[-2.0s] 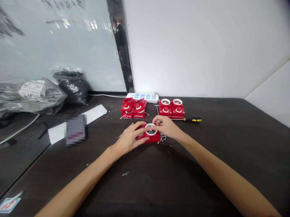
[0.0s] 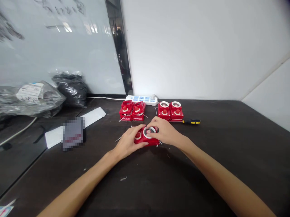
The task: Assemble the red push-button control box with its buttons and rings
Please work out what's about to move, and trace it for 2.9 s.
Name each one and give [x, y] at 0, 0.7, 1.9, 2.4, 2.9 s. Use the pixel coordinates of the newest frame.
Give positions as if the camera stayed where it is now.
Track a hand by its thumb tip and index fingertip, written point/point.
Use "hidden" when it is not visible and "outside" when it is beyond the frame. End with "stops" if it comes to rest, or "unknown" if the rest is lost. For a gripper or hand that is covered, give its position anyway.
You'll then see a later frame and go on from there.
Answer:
left hand: [147, 143]/[144, 126] [147, 144]/[145, 127] [147, 144]/[145, 128] [147, 144]/[148, 131] [147, 143]/[150, 133]
right hand: [148, 134]/[146, 131] [148, 132]/[147, 129] [153, 137]/[149, 137] stops

